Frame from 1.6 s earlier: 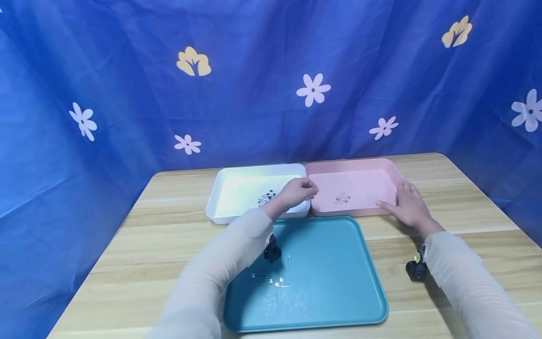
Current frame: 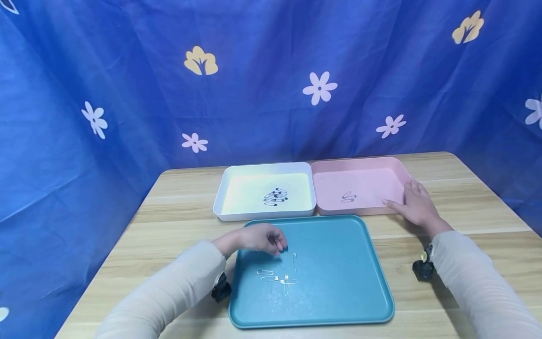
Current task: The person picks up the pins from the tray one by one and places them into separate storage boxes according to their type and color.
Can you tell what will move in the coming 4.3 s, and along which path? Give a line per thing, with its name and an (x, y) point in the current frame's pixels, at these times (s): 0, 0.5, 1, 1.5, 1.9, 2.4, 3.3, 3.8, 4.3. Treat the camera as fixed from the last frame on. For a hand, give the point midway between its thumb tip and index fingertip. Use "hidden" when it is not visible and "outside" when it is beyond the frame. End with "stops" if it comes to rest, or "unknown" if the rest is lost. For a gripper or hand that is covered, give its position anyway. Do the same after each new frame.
silver safety pin: (279, 261) (281, 263) (281, 264) (285, 255) (302, 235) (323, 210) (341, 195) (347, 193) (348, 194)
left hand: (267, 254) (265, 261) (262, 263) (270, 251) (286, 232) (307, 208) (327, 192) (331, 190) (335, 193)

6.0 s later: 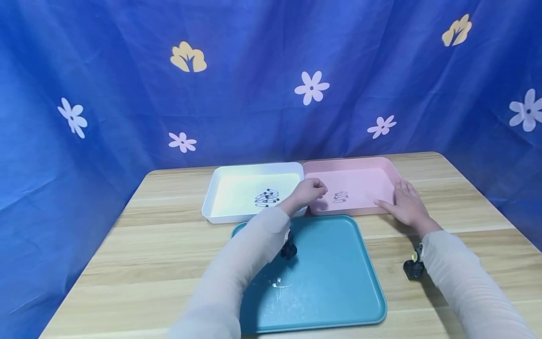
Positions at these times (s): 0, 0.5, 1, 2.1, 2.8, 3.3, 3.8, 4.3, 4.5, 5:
silver safety pin: (287, 262) (287, 262) (287, 262) (287, 262) (288, 263) (292, 257) (306, 230) (322, 213) (328, 202) (333, 194)
left hand: (313, 191) (300, 198) (286, 213) (275, 257) (272, 263) (275, 253) (290, 229) (306, 210) (311, 201) (319, 190)

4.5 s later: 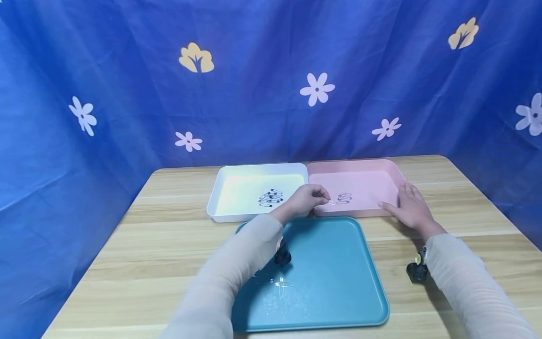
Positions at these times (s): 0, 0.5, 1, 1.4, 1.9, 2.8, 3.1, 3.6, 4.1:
silver safety pin: (332, 202) (337, 195) (338, 193) (338, 195) (338, 198) hidden hidden hidden hidden
left hand: (315, 201) (323, 191) (323, 190) (322, 192) (324, 191) (308, 190) (300, 195) (289, 211) (270, 221)

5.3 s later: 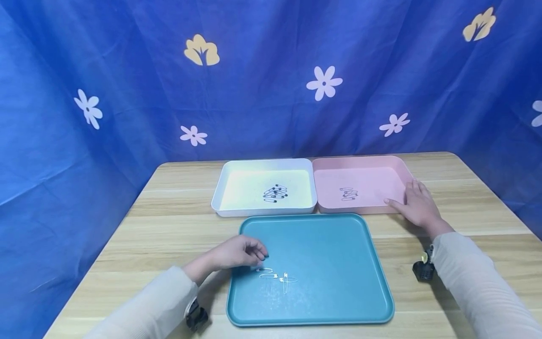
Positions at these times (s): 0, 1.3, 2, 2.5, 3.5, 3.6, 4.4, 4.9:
silver safety pin: (264, 269) (263, 260) (298, 211) (325, 193) (347, 191) (347, 191) (349, 191) hidden
left hand: (250, 263) (249, 258) (285, 211) (312, 192) (332, 189) (333, 189) (333, 186) (327, 185)

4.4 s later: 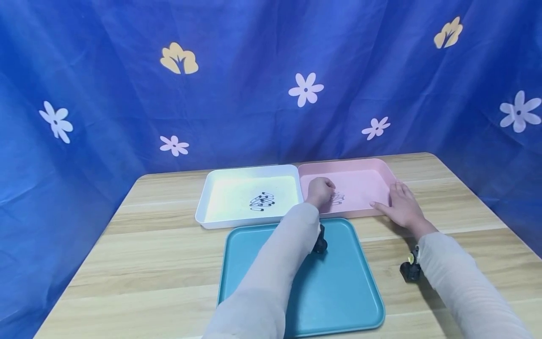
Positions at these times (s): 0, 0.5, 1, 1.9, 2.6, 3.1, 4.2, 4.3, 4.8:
silver safety pin: (257, 289) (257, 289) (257, 289) (257, 289) (257, 289) (259, 289) (279, 244) (285, 238) (313, 210)
left hand: (319, 190) (313, 190) (297, 201) (257, 246) (244, 287) (241, 296) (260, 249) (266, 242) (296, 211)

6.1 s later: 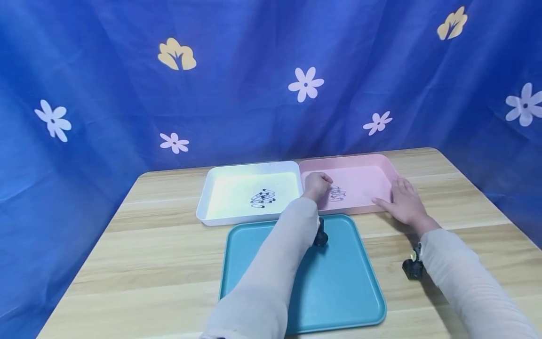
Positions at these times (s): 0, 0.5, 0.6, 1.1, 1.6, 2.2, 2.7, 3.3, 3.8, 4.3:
left hand: (315, 186) (318, 185) (318, 183) (318, 183) (308, 198) (290, 225) (268, 254) (254, 282) (256, 292) (255, 288)

